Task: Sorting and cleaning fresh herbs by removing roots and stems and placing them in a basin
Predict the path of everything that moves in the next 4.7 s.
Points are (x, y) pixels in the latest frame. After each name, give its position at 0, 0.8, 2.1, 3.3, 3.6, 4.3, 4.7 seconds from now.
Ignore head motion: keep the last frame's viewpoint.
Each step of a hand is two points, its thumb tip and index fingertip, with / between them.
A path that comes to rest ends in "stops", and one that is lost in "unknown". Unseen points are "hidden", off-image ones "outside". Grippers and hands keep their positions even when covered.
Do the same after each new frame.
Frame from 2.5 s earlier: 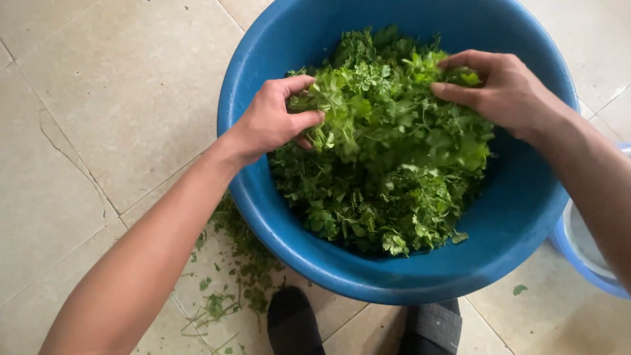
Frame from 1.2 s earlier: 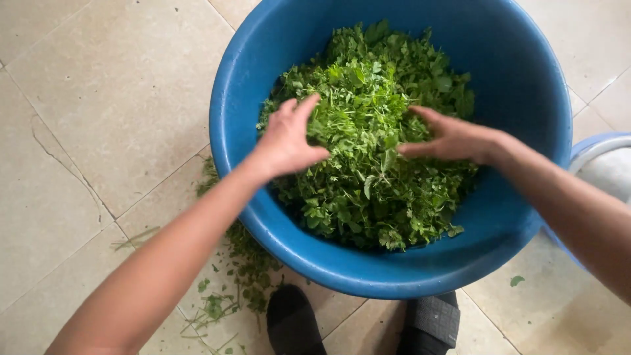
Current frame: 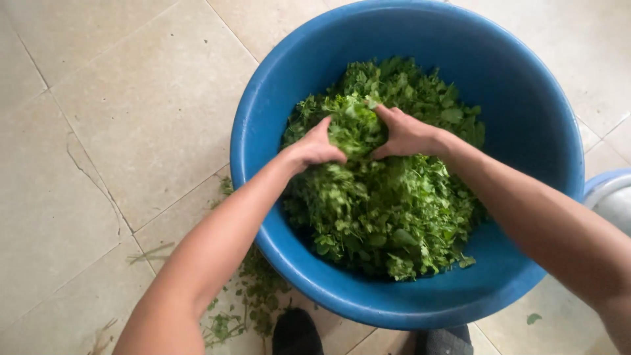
pile of green herb leaves: (380, 170) (381, 155) (381, 171) (383, 173) (381, 179) (381, 165) (381, 180)
left hand: (348, 165)/(333, 120) (344, 80)/(353, 74) (333, 115)/(315, 103) (319, 136)/(309, 120) (344, 111)/(323, 91) (358, 99)/(346, 74) (379, 133)/(381, 83)
right hand: (371, 162)/(369, 110) (425, 68)/(419, 76) (425, 100)/(437, 79) (412, 109)/(415, 84) (351, 116)/(357, 64) (420, 91)/(403, 58) (409, 94)/(394, 92)

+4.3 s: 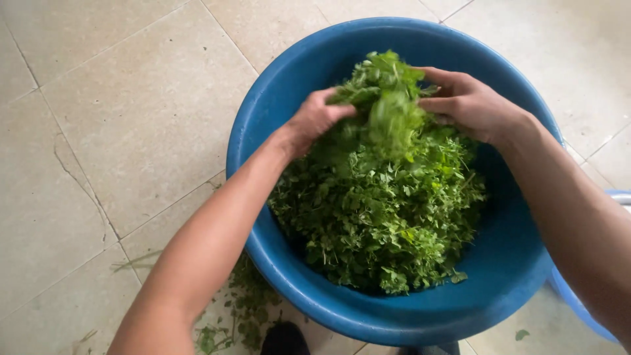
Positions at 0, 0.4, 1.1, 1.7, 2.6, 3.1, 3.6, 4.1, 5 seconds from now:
pile of green herb leaves: (380, 177) (380, 192) (378, 195) (378, 192) (379, 188) (379, 176) (380, 175) (377, 187) (382, 183)
left hand: (359, 112)/(347, 86) (380, 146)/(382, 97) (358, 161)/(357, 140) (349, 163)/(336, 121) (349, 162)/(331, 132) (377, 141)/(350, 79) (362, 113)/(354, 95) (332, 161)/(313, 117) (385, 161)/(388, 99)
right hand: (420, 107)/(403, 74) (410, 109)/(394, 106) (367, 167)/(364, 133) (379, 133)/(385, 96) (407, 141)/(423, 109) (409, 133)/(393, 88) (418, 116)/(406, 87) (430, 164)/(449, 124) (426, 143)/(418, 93)

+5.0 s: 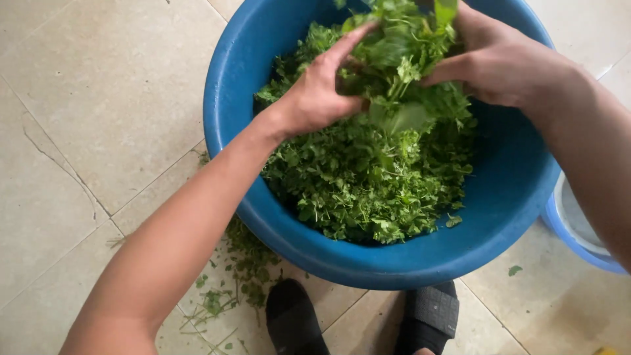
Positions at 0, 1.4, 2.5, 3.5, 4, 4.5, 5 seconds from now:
left hand: (374, 103)/(373, 32) (345, 73)/(308, 60) (370, 159)/(359, 124) (327, 83)/(330, 89) (335, 146)/(328, 139) (315, 148)/(322, 135) (338, 120)/(320, 75)
right hand: (417, 78)/(407, 21) (412, 68)/(407, 68) (353, 163)/(370, 120) (436, 88)/(429, 63) (424, 96)/(432, 69) (417, 147)/(412, 132) (414, 88)/(403, 58)

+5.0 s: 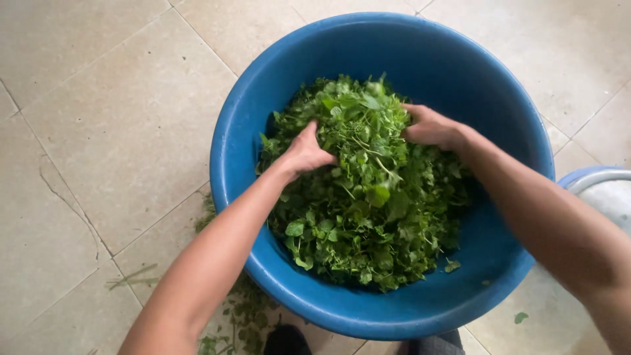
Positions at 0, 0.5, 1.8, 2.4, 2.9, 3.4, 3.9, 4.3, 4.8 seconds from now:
pile of green herb leaves: (363, 177) (368, 151) (358, 181) (355, 188) (360, 150) (354, 187) (354, 194) (347, 202) (347, 202)
thick herb stem: hidden hidden hidden hidden hidden hidden (346, 100) (353, 102) (370, 90)
left hand: (335, 165)/(319, 123) (317, 144)/(319, 93) (317, 140)/(313, 133) (335, 81)/(313, 107) (333, 92)/(325, 83) (346, 100)/(356, 80) (336, 90)/(335, 87) (349, 89)/(346, 90) (358, 152)/(351, 149)
right hand: (407, 134)/(396, 107) (458, 128)/(453, 130) (412, 145)/(403, 134) (342, 111)/(367, 92) (393, 96)/(396, 79) (392, 130)/(370, 113) (375, 131)/(371, 126) (358, 115)/(357, 114) (375, 98)/(381, 115)

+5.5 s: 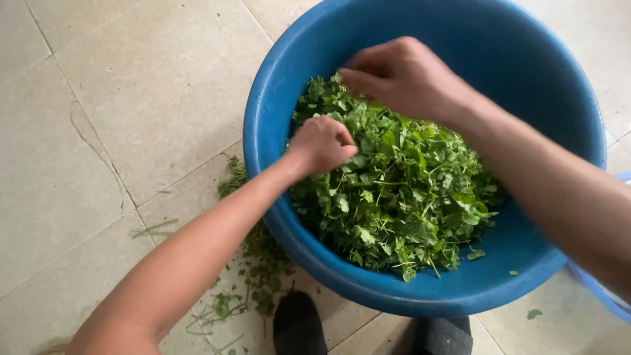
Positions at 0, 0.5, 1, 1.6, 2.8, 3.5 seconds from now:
thick herb stem: (340, 75) (159, 187) stops
small leafy herb sprig: hidden hidden hidden hidden (409, 125) (400, 112)
left hand: (351, 149)/(351, 158) (381, 148)/(382, 145) (397, 149)/(400, 130) (382, 143)/(378, 148) (406, 122)/(409, 123) (402, 108)/(399, 95)
right hand: (341, 84)/(342, 91) (400, 185)/(400, 177) (410, 136)/(407, 134) (432, 205)/(419, 202) (409, 137)/(404, 131) (403, 125)/(394, 129)

